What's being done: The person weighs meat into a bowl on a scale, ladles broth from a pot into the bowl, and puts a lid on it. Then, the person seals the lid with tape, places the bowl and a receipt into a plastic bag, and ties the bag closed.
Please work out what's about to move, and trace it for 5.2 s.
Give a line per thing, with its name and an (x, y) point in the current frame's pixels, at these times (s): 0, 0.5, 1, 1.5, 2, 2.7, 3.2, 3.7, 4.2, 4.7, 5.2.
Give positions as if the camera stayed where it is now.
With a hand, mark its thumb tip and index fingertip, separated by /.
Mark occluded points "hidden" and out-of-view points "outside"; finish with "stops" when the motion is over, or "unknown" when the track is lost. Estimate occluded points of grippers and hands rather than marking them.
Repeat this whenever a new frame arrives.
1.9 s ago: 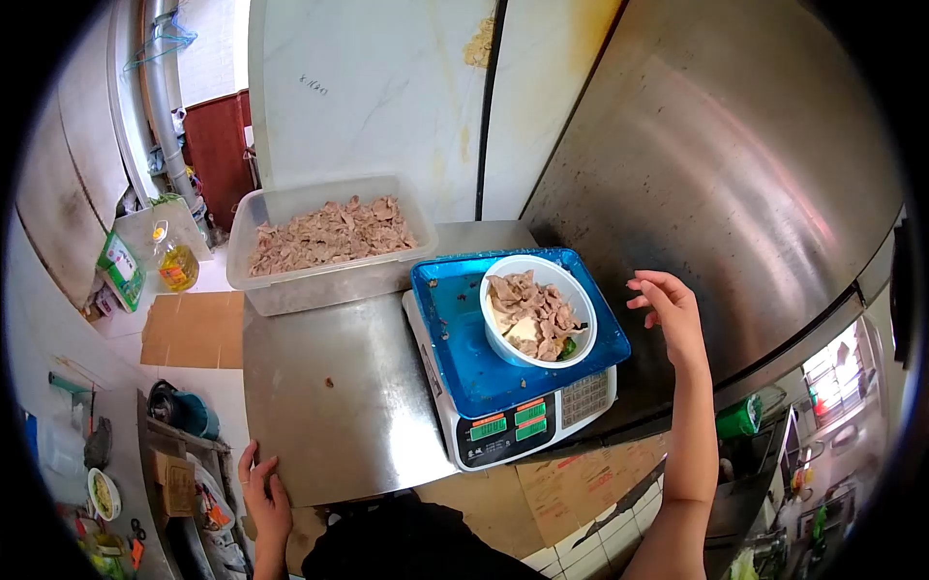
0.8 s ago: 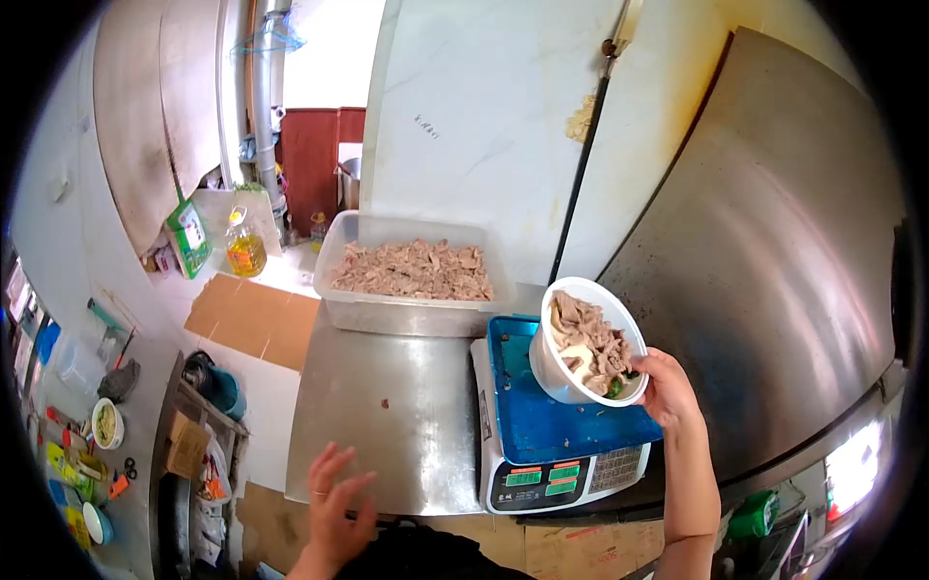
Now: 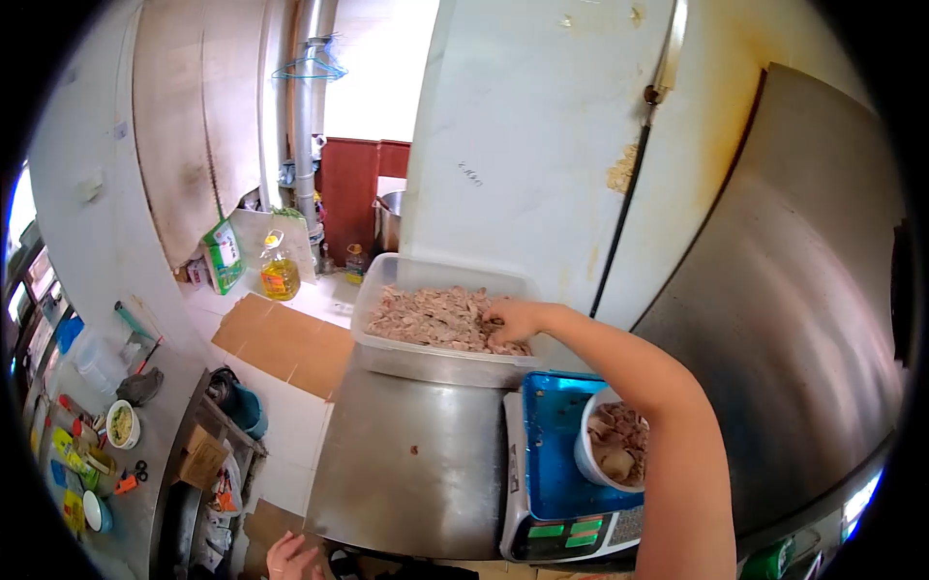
white plastic bowl of meat: (615, 441) (615, 441) (615, 441) (615, 441) (615, 441) (615, 441) (615, 441) (615, 441) (603, 430) (202, 409) (214, 319)
pinch of sliced meat: hidden (507, 327) (514, 303) (648, 425) (541, 316) (527, 316) hidden hidden hidden hidden hidden
left hand: (316, 566)/(315, 551) (314, 566)/(317, 550) (325, 567)/(332, 555) (358, 558)/(365, 548) (348, 563)/(354, 550) (317, 567)/(323, 555) (368, 562)/(375, 553) (355, 534)/(351, 506) (225, 508)/(223, 495) (147, 409)/(169, 402) (177, 320)/(190, 323)
right hand: (498, 339)/(489, 321) (507, 336)/(508, 333) (510, 300)/(517, 299) (649, 430)/(642, 412) (544, 325)/(540, 308) (525, 311)/(526, 313) (679, 402)/(678, 391) (689, 477)/(677, 475) (620, 475)/(613, 461) (194, 431)/(199, 432) (216, 305)/(218, 314)

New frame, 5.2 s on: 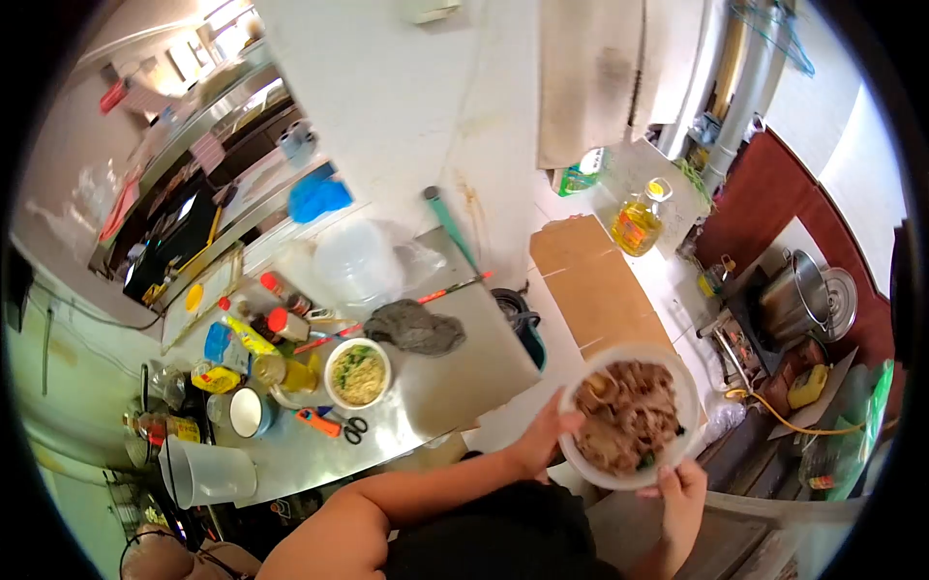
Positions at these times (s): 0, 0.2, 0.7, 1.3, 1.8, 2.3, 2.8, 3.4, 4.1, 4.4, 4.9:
white plastic bowl of meat: (629, 416) (663, 327) (763, 260) (790, 254) (806, 255) (812, 251) (816, 271) (816, 270) (795, 256) (794, 251) (813, 261)
long steel ladle: hidden hidden hidden (808, 267) (807, 283) (829, 292) (853, 273) (847, 284) (817, 298) (828, 281) (848, 264)
left hand: (580, 415)/(587, 396) (632, 323)/(637, 317) (755, 239)/(747, 246) (795, 250)/(784, 242) (810, 248)/(803, 249) (812, 240)/(806, 244) (812, 264)/(809, 268) (810, 259)/(808, 266) (792, 250)/(787, 251) (790, 246)/(785, 248) (807, 256)/(805, 258)
right hand: (667, 465)/(656, 466) (779, 370)/(766, 362) (809, 321)/(802, 322) (801, 275)/(793, 275) (803, 281)/(807, 283) (827, 330)/(828, 335) (863, 315)/(862, 318) (855, 331)/(857, 331) (818, 323)/(818, 326) (836, 319)/(834, 321) (864, 305)/(863, 307)

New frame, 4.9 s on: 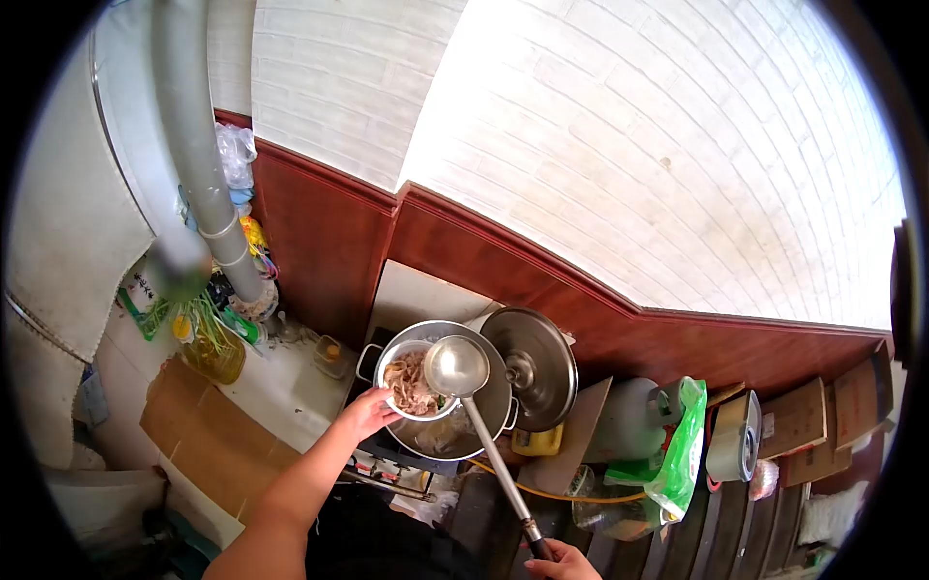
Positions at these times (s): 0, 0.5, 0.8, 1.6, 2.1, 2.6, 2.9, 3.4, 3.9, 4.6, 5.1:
white plastic bowl of meat: (417, 381) (434, 394) (422, 401) outside hidden hidden hidden hidden hidden hidden hidden
long steel ladle: (485, 435) (511, 446) (518, 447) hidden hidden hidden hidden hidden hidden hidden hidden
left hand: (388, 391)/(393, 386) (399, 404)/(410, 397) (385, 413)/(397, 402) unknown
right hand: (529, 564)/(529, 553) (543, 567)/(550, 562) (548, 567)/(551, 560) unknown

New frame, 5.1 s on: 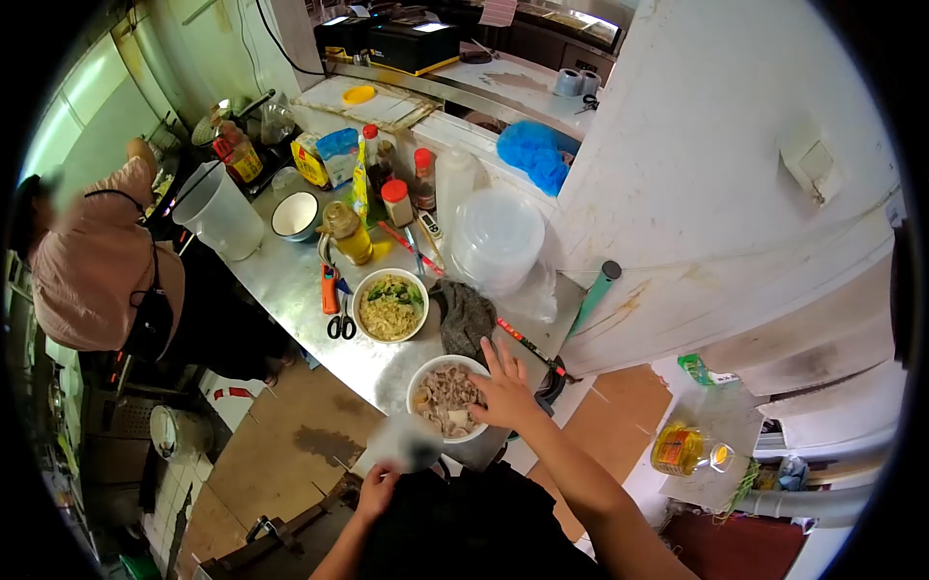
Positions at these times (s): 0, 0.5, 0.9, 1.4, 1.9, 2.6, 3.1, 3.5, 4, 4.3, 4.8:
clear round plastic lid: hidden hidden hidden (494, 239) (494, 239) (489, 243) (437, 404) (447, 400) stops
left hand: (396, 472)/(397, 466) (399, 497)/(398, 493) (400, 525)/(401, 520) (404, 550)/(402, 547) (400, 475)/(395, 465) (419, 420)/(410, 421) (391, 441)/(396, 434) (411, 424)/(406, 411) (414, 412)/(412, 403) (413, 404)/(404, 388) (446, 439)/(445, 381)
right hand: (475, 404)/(473, 377) (482, 385)/(484, 374) (475, 341)/(471, 323) (505, 260)/(501, 246) (498, 261)/(484, 237) (511, 240)/(492, 212) (454, 375)/(441, 350) (489, 420)/(457, 418) (457, 416)/(459, 378) (455, 427)/(460, 375) (457, 443)/(453, 376)

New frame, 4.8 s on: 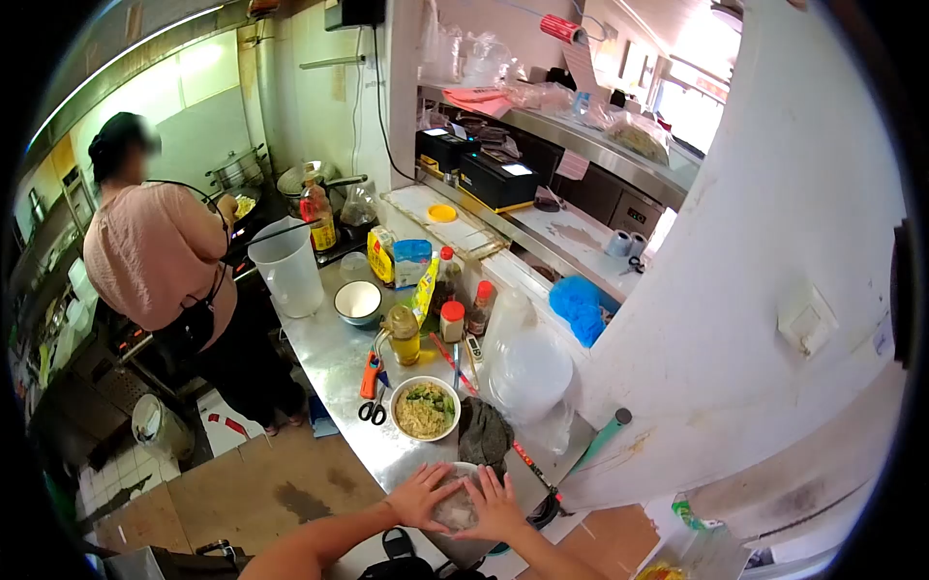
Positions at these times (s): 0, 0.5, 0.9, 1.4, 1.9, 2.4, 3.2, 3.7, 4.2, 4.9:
left hand: (447, 529)/(461, 481) (447, 528)/(458, 473) (444, 527)/(451, 468) (441, 526)/(455, 468) (441, 523)/(446, 471) (437, 517)/(431, 482) (422, 502)/(421, 503) (431, 524)/(428, 521) (398, 532)/(386, 517) unknown
right hand: (456, 535)/(468, 479) (446, 536)/(463, 473) (445, 532)/(460, 470) (443, 530)/(462, 470) (446, 527)/(465, 479) (449, 528)/(469, 480) (495, 515)/(495, 511) (480, 529)/(478, 527) (508, 530)/(504, 530) unknown

